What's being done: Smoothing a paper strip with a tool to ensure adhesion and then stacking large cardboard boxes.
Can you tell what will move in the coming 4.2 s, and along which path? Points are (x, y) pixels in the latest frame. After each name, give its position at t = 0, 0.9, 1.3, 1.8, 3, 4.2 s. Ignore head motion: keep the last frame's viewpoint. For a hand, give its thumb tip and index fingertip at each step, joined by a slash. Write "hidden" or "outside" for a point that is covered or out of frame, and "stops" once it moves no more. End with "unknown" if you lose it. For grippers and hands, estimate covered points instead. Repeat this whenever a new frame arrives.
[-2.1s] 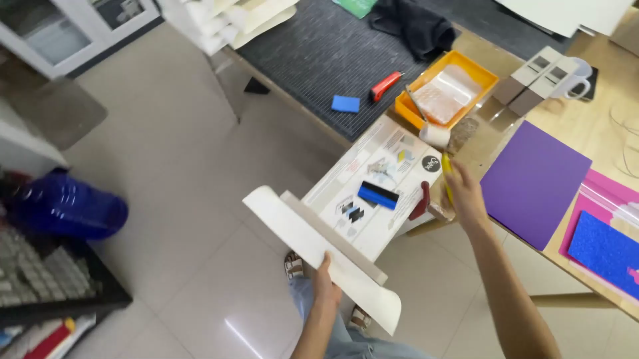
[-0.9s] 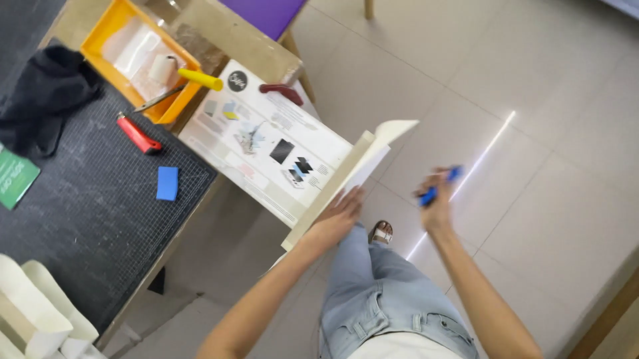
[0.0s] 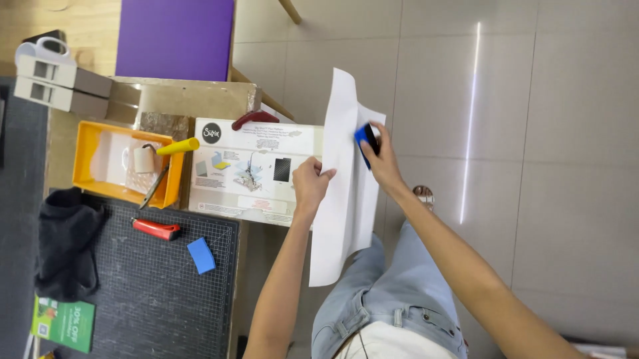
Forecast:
blue squeegee with black felt edge: (366, 143) (363, 88) (341, 199) (336, 195) (342, 151) (320, 208)
cardboard piece with white paper strip: (344, 179) (344, 178) (341, 174) (338, 175) (335, 162) (338, 150)
left hand: (335, 174)/(323, 170) (333, 175)/(314, 163) (323, 172)/(304, 161) (326, 174)/(306, 165) (337, 240)/(331, 237) (339, 234)/(335, 234)
right hand: (363, 140)/(372, 122) (358, 94)/(364, 70) (346, 206)/(335, 194) (348, 197)/(339, 193) (342, 159)/(337, 140) (330, 213)/(321, 205)

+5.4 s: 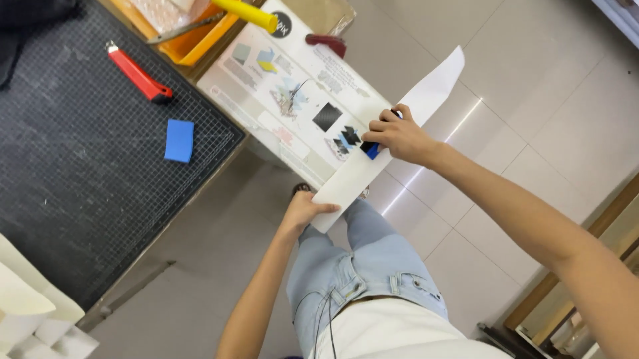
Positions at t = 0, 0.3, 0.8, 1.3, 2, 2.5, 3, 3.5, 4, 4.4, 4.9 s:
blue squeegee with black felt edge: (375, 143) (339, 183) (404, 130) (335, 204) (344, 189) (364, 175) (360, 182) (370, 170) (387, 219) (425, 124) (452, 96)
cardboard piece with white paper strip: (384, 143) (386, 140) (384, 142) (390, 141) (392, 137) (390, 143) (390, 142) (380, 147) (356, 185) (375, 182) (369, 180)
left hand: (336, 210)/(324, 208) (338, 211)/(327, 207) (337, 211)/(315, 188) (337, 208)/(311, 181) (337, 209)/(311, 179) (338, 210)/(311, 183) (336, 211)/(316, 190) (315, 189)/(290, 168) (393, 160)/(420, 150) (404, 150)/(420, 122) (409, 151)/(422, 125)
right hand: (377, 147)/(368, 139) (342, 188)/(334, 181) (408, 140)/(410, 138) (343, 210)/(329, 195) (351, 196)/(340, 188) (362, 185)/(361, 174) (357, 188)/(353, 174) (388, 147)/(396, 147) (382, 195)/(376, 193) (411, 129)/(410, 113) (449, 92)/(450, 95)

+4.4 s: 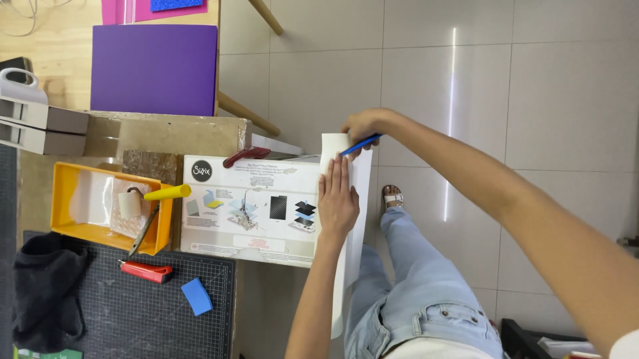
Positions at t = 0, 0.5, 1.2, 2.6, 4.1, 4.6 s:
blue squeegee with black felt edge: (360, 145) (364, 107) (340, 253) (343, 203) (343, 165) (349, 160)
cardboard piece with white paper strip: (345, 231) (340, 233) stops
left hand: (352, 186)/(345, 158) (355, 184)/(349, 158) (331, 165)/(344, 159) (325, 166)/(322, 147) (341, 173)/(341, 149) (346, 165)/(348, 143)
right hand: (350, 160)/(344, 144) (359, 106)/(361, 109) (343, 266)/(332, 261) (342, 208)/(335, 211) (342, 216)/(352, 194) (343, 217)/(352, 195)

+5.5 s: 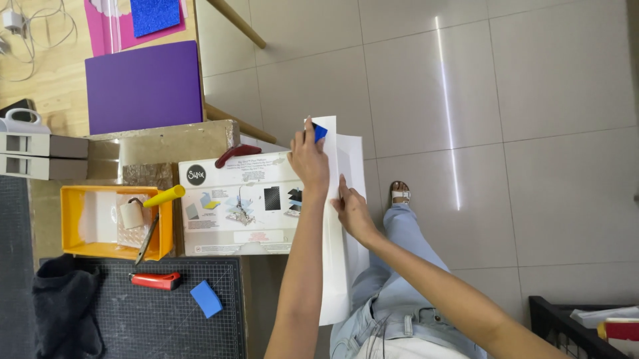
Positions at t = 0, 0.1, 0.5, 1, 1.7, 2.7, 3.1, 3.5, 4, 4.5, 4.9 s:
blue squeegee with black felt edge: (316, 133) (316, 151) (311, 141) (318, 208) (320, 246) (324, 154) (331, 124) (328, 185) (333, 170) (334, 250) (335, 241)
cardboard piece with white paper strip: (334, 219) (334, 221) (336, 216) (333, 212) (327, 173) (324, 181) (322, 177) (321, 174) (319, 177) (322, 166) (321, 171)
left hand: (323, 140)/(310, 120) (323, 156)/(309, 138) (318, 143)/(299, 131) (327, 212)/(306, 199) (328, 249)/(309, 237) (345, 252)/(314, 232) (346, 250)/(309, 237) (350, 257)/(310, 236) (350, 255)/(309, 235) (347, 250)/(307, 233) (349, 255)/(304, 237)
right hand: (335, 200)/(343, 178) (334, 201)/(342, 178) (334, 200)/(341, 178) (334, 200)/(339, 178) (331, 155)/(338, 135) (321, 152)/(317, 133) (336, 123)/(326, 115) (322, 190)/(328, 176) (336, 176)/(326, 162) (337, 254)/(322, 247) (344, 244)/(329, 239)

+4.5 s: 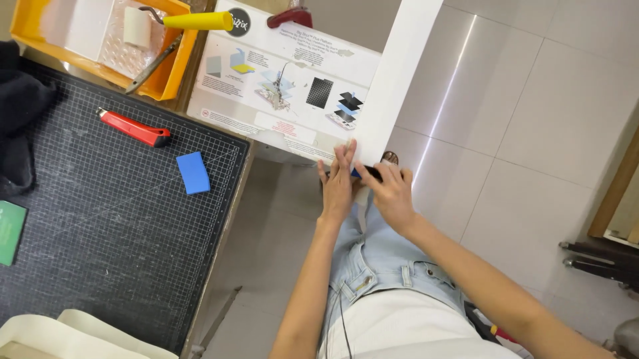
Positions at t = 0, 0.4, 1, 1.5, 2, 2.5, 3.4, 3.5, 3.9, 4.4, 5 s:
blue squeegee with black felt edge: (366, 173) (369, 164) (365, 163) (408, 68) (420, 78) (393, 136) (390, 123) (369, 175) (364, 168) (412, 58) (422, 51)
cardboard piece with white paper strip: (392, 80) (392, 83) (397, 85) (394, 90) stops
right hand: (366, 178)/(356, 164) (376, 171)/(364, 160) (366, 176)/(359, 159) (418, 74)/(402, 55) (426, 85)/(416, 63) (401, 142)/(384, 127) (398, 130)/(388, 118) (369, 182)/(361, 171) (362, 179)/(357, 163) (418, 65)/(406, 56) (437, 59)/(415, 36)

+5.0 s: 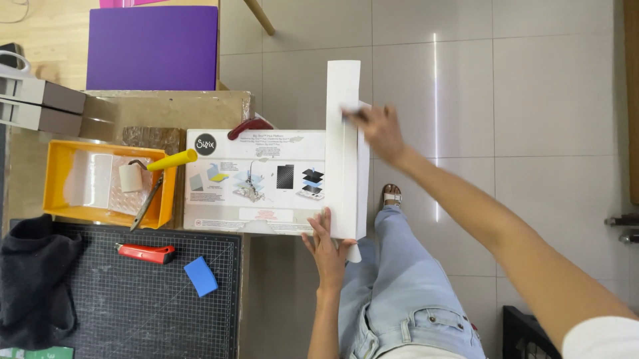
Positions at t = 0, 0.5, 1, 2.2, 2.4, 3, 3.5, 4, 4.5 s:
blue squeegee with black felt edge: (353, 116) (341, 196) (376, 204) (370, 186) (366, 210) (373, 98) (369, 131) (377, 97) (382, 104)
cardboard piece with white paper strip: (344, 155) (345, 146) (349, 156) (349, 161) (351, 157) (351, 151) (345, 184) stops
left hand: (355, 242)/(310, 222) (358, 239)/(310, 215) (363, 198)/(348, 173) (352, 176)/(349, 154) (351, 176)/(348, 154) (365, 175)/(346, 148) (357, 215)/(346, 187) (359, 215)/(347, 188) (356, 148)/(353, 124)
right hand: (369, 117)/(342, 108) (350, 201)/(334, 194) (362, 212)/(372, 194) (361, 191)/(367, 190) (359, 215)/(365, 212) (363, 103)/(368, 99) (362, 137)/(367, 140) (373, 98)/(374, 102) (377, 113)/(377, 97)

